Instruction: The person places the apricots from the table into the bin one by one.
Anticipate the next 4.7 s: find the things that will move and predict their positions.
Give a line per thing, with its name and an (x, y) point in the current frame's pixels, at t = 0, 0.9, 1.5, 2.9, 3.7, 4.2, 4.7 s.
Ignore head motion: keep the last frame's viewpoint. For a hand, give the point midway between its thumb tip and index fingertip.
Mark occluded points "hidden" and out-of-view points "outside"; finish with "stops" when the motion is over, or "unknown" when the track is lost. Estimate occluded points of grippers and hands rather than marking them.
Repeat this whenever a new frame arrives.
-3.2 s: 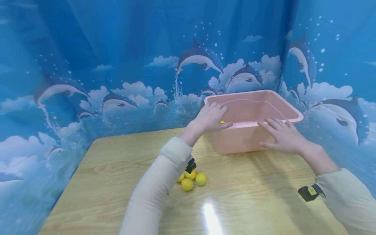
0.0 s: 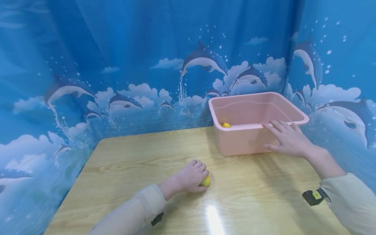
greenish-yellow apricot: (205, 180) (208, 174) (207, 153) (215, 123) (225, 118) (230, 117) hidden
left hand: (206, 182) (209, 176) (208, 155) (216, 125) (227, 120) (231, 119) (226, 117)

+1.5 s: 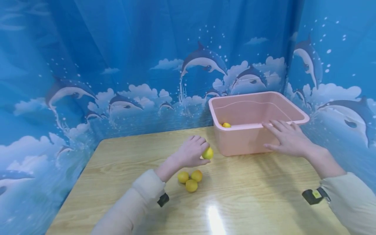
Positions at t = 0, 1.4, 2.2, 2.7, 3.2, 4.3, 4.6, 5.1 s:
greenish-yellow apricot: (207, 153) (215, 123) (225, 118) (230, 116) hidden hidden hidden hidden
left hand: (208, 156) (216, 125) (226, 120) (231, 119) (226, 117) (206, 141) (201, 151) (193, 160)

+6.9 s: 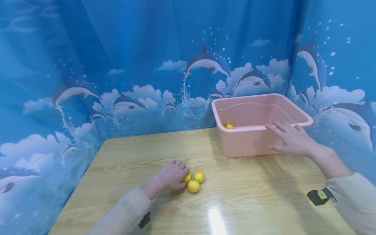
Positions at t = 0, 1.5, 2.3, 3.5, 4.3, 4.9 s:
yellow apricot: (186, 177) (190, 157) (197, 142) (210, 128) (222, 121) (229, 119)
left hand: (186, 180) (190, 161) (198, 145) (211, 130) (224, 122) (231, 120)

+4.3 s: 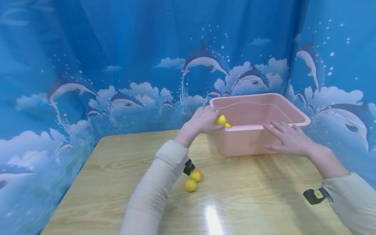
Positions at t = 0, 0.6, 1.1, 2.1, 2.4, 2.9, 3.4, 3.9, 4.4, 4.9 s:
left hand: (222, 122) (229, 119) (232, 118) (209, 131) (201, 139) (196, 156) (197, 168) (198, 172) (198, 175) (198, 176)

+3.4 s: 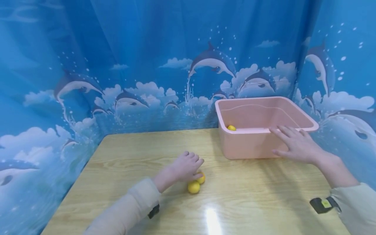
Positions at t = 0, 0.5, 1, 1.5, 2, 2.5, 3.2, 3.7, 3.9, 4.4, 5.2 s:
orange-yellow apricot: (200, 178) (200, 178) (200, 177) (201, 176) (203, 175) (204, 173) (205, 162) (210, 148) (213, 141) (226, 126) (239, 120)
left hand: (202, 170) (202, 173) (202, 177) (202, 178) (205, 175) (205, 175) (207, 164) (212, 150) (215, 144) (228, 130) (240, 122)

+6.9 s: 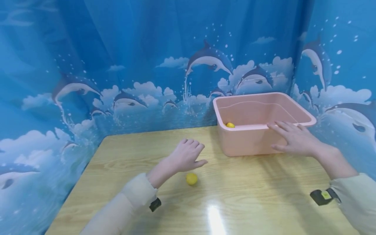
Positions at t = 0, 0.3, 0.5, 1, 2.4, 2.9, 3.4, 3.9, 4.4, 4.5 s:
yellow apricot: (192, 178) (192, 178) (192, 178) (191, 178) (199, 168) (204, 162) (208, 154) (214, 143) (225, 131) (227, 128)
left hand: (204, 156) (198, 169) (196, 173) (192, 179) (198, 170) (202, 162) (206, 155) (213, 145) (225, 133) (227, 131)

